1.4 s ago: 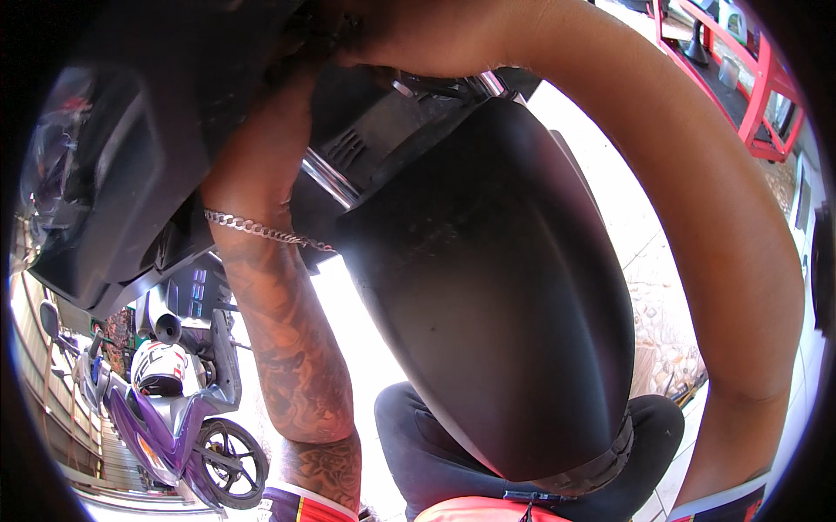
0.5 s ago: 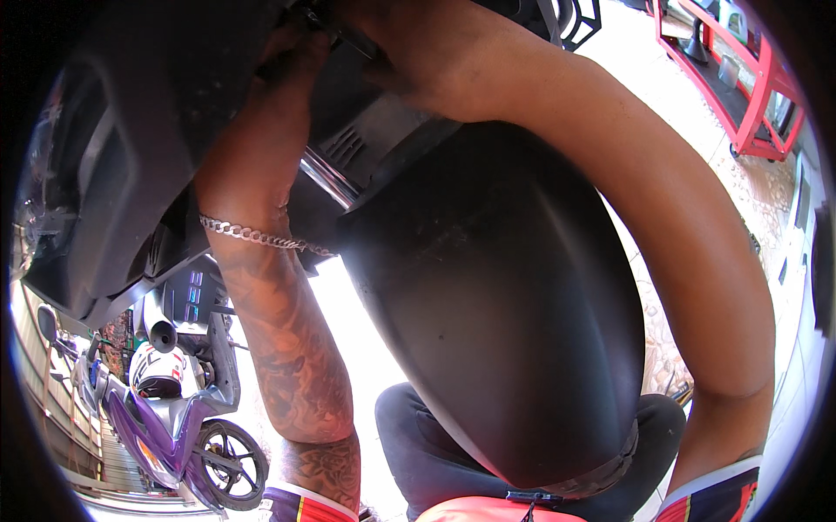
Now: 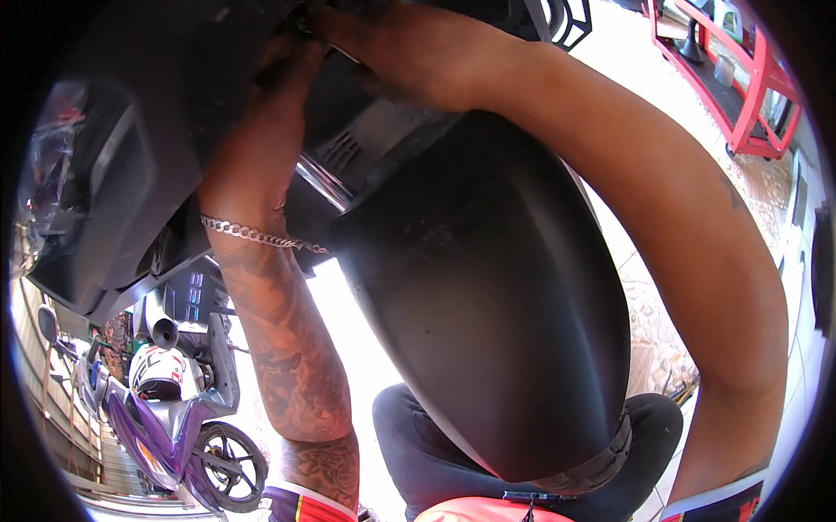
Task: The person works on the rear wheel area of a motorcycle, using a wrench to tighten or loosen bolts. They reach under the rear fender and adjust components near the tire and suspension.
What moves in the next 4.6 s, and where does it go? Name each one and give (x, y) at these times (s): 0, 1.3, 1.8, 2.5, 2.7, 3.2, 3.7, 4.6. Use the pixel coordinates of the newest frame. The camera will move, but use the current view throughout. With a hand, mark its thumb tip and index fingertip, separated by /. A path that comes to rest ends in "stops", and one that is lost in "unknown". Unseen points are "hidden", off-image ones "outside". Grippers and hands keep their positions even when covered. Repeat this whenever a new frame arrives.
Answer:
small silver wrench: (340, 51) (502, 38) (689, 438) hidden hidden hidden (669, 463) (669, 463)
left hand: (322, 41)/(308, 26) (323, 59)/(293, 46) (336, 113)/(293, 91) (318, 125)/(263, 101) (313, 124)/(261, 106) (328, 123)/(265, 105) (295, 173)/(272, 143) (343, 300)/(323, 265)
right hand: (367, 68)/(322, 25) (568, 93)/(538, 30) (681, 446)/(695, 431) (664, 459)/(685, 448) (663, 459)/(683, 449) (662, 469)/(682, 457) (639, 498)/(655, 486) (657, 477)/(664, 471)

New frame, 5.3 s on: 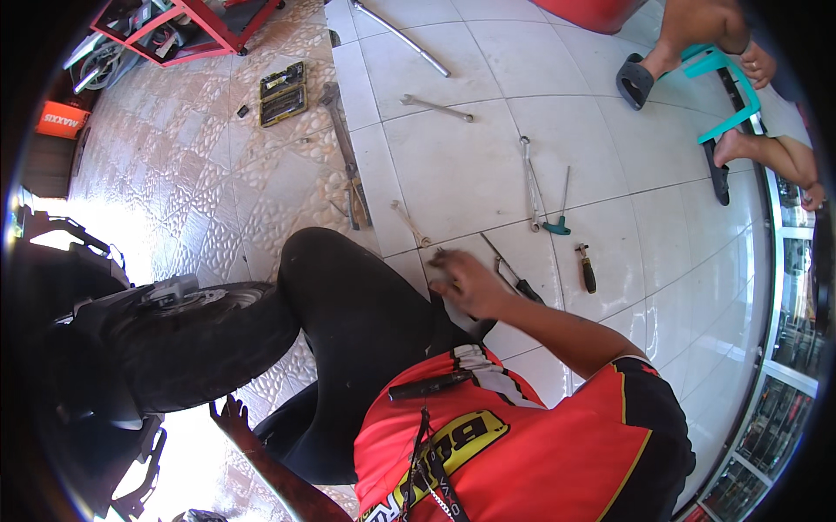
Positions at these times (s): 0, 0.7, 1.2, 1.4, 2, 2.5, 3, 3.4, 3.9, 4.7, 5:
left hand: (229, 400)/(211, 399) (257, 387)/(238, 387) (278, 372)/(250, 379) (280, 370)/(252, 379) (290, 369)/(275, 367) (294, 369)/(287, 362) (295, 373)/(290, 367) (269, 377)/(249, 384) (167, 432)/(150, 450) (81, 382)/(67, 383) (57, 372)/(55, 356)
right hand: (435, 288)/(434, 259) (504, 217)/(509, 213) (393, 156)/(394, 146) (223, 157)/(225, 146) (76, 294)/(82, 294) (75, 306)/(76, 313) (63, 304)/(64, 296) (52, 314)/(46, 311) (54, 359)/(52, 354) (53, 351)/(51, 347) (43, 366)/(41, 364)

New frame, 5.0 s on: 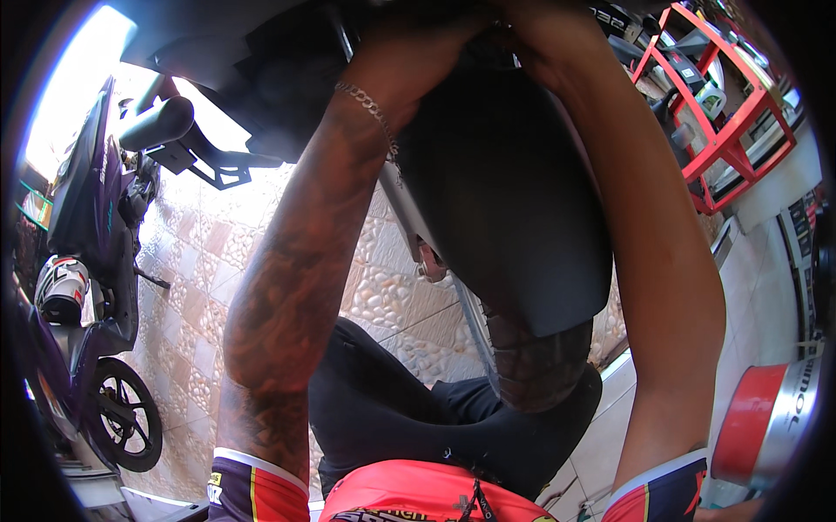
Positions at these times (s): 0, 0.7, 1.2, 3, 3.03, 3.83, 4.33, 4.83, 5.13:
left hand: (469, 12)/(473, 8) outside outside outside outside outside outside outside outside
right hand: outside outside outside (575, 12)/outside (570, 9)/outside outside outside (543, 2)/outside outside

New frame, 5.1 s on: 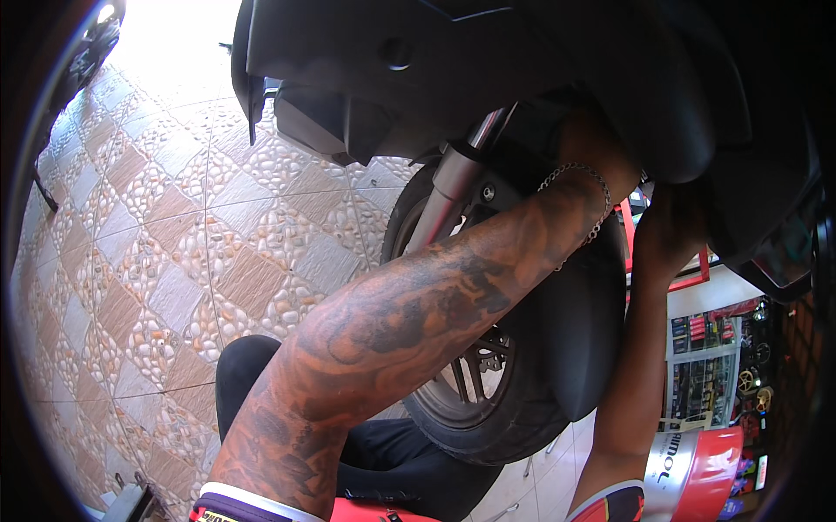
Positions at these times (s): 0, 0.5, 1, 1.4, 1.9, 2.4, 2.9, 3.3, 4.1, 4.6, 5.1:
left hand: (644, 135)/(637, 130) (640, 139)/(624, 133) (645, 142)/(634, 135) (617, 149)/(623, 148) (602, 141)/(597, 138) (594, 134)/(585, 120) (597, 156)/(588, 142) (589, 169)/(580, 154) (607, 189)/(586, 162) (609, 156)/(597, 139) (613, 153)/(598, 133)
right hand: (661, 174)/(667, 164) (651, 159)/(657, 142) (656, 152)/(662, 133) (651, 187)/(654, 164) (639, 141)/(624, 123) (610, 133)/(613, 123) (602, 142)/(602, 135) (604, 142)/(601, 127) (622, 154)/(617, 147) (624, 170)/(630, 158) (632, 180)/(638, 161)

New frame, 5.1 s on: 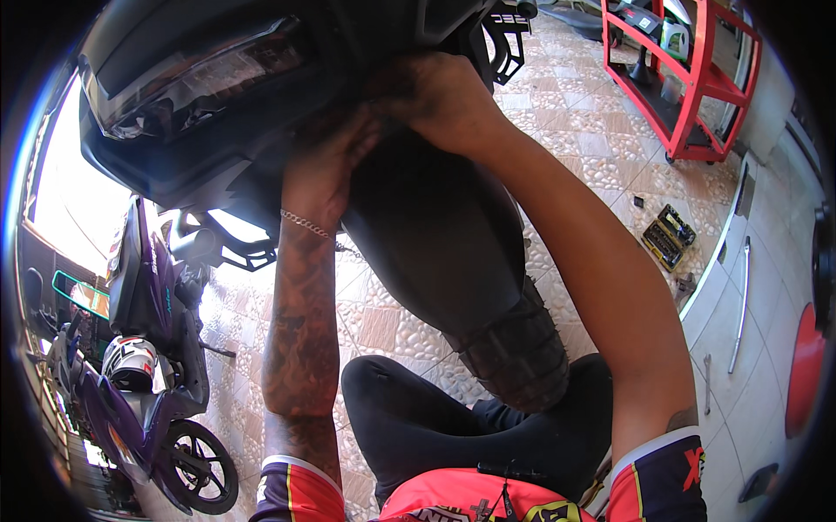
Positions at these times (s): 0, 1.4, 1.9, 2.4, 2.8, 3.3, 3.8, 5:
left hand: (359, 111)/(361, 102) (338, 107)/(343, 101) (340, 105)/(343, 97) (359, 135)/(359, 113) (362, 121)/(370, 95) (372, 89)/(368, 74) (370, 82)/(371, 73) (384, 77)/(388, 75)
right hand: (379, 105)/(376, 86) (405, 107)/(433, 99) (384, 71)/(401, 52) (379, 58)/(377, 57) (379, 47)/(377, 46) (384, 39)/(380, 37) (382, 28)/(374, 25) (395, 33)/(390, 20)

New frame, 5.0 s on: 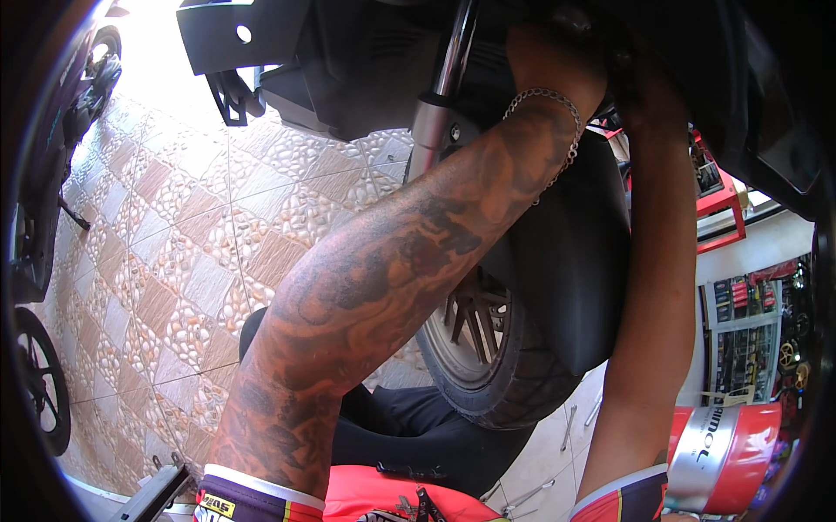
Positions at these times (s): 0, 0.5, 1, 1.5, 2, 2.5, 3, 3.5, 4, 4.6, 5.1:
left hand: (575, 55)/(573, 55) (588, 27)/(581, 28) (573, 55)/(573, 55) (572, 63)/(566, 61) (573, 63)/(566, 62) (584, 48)/(582, 52) (582, 41)/(581, 49) (582, 35)/(583, 45) (574, 38)/(574, 47) stops
right hand: (611, 41)/(603, 21) (607, 53)/(606, 22) (605, 52)/(600, 25) (604, 52)/(605, 28) (626, 38)/(619, 29) (624, 45)/(612, 30) (618, 47)/(607, 32) unknown

